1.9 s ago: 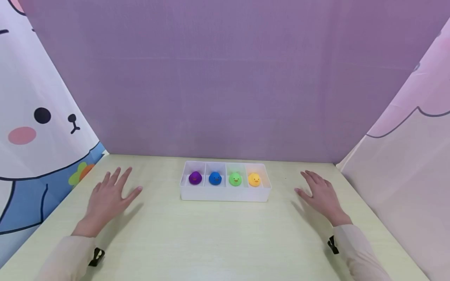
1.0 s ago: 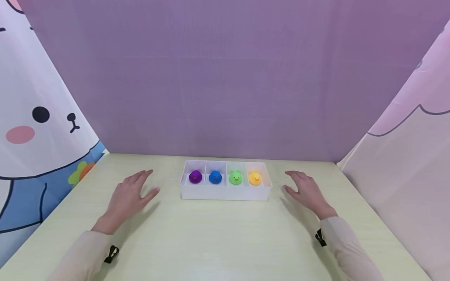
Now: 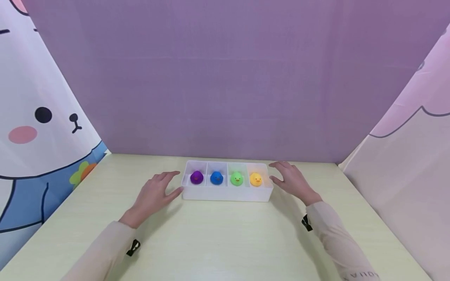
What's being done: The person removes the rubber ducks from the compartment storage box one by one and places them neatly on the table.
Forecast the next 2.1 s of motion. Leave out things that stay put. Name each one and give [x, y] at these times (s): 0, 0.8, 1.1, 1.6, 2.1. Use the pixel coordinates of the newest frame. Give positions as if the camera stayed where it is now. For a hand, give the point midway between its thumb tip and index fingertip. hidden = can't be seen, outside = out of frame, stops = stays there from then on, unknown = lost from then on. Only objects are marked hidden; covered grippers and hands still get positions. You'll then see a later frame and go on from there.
right hand: [269, 172] [259, 175] [257, 177] stops

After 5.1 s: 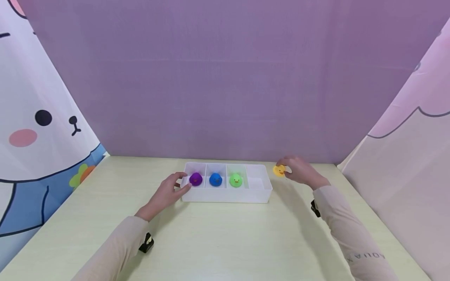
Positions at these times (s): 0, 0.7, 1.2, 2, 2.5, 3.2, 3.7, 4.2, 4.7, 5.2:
yellow rubber duck: [279, 171] [280, 185] stops
right hand: [279, 171] [281, 184] [280, 189] [279, 183] [273, 172] [253, 171] [239, 174] [236, 178] stops

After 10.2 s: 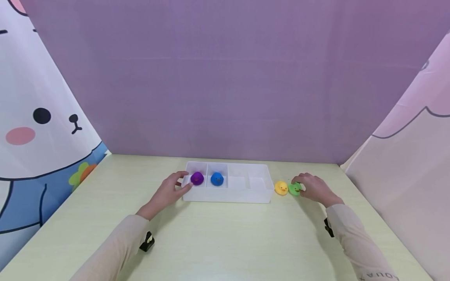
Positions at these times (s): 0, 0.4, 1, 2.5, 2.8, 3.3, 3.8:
right hand: [296, 189] [297, 189] [295, 188] [260, 176] [250, 176] [233, 174] [219, 172]

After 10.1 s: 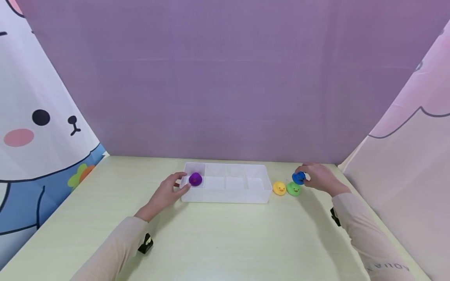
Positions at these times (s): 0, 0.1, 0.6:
blue rubber duck: [299, 178] [301, 179] [307, 183]
right hand: [299, 179] [301, 179] [308, 184]

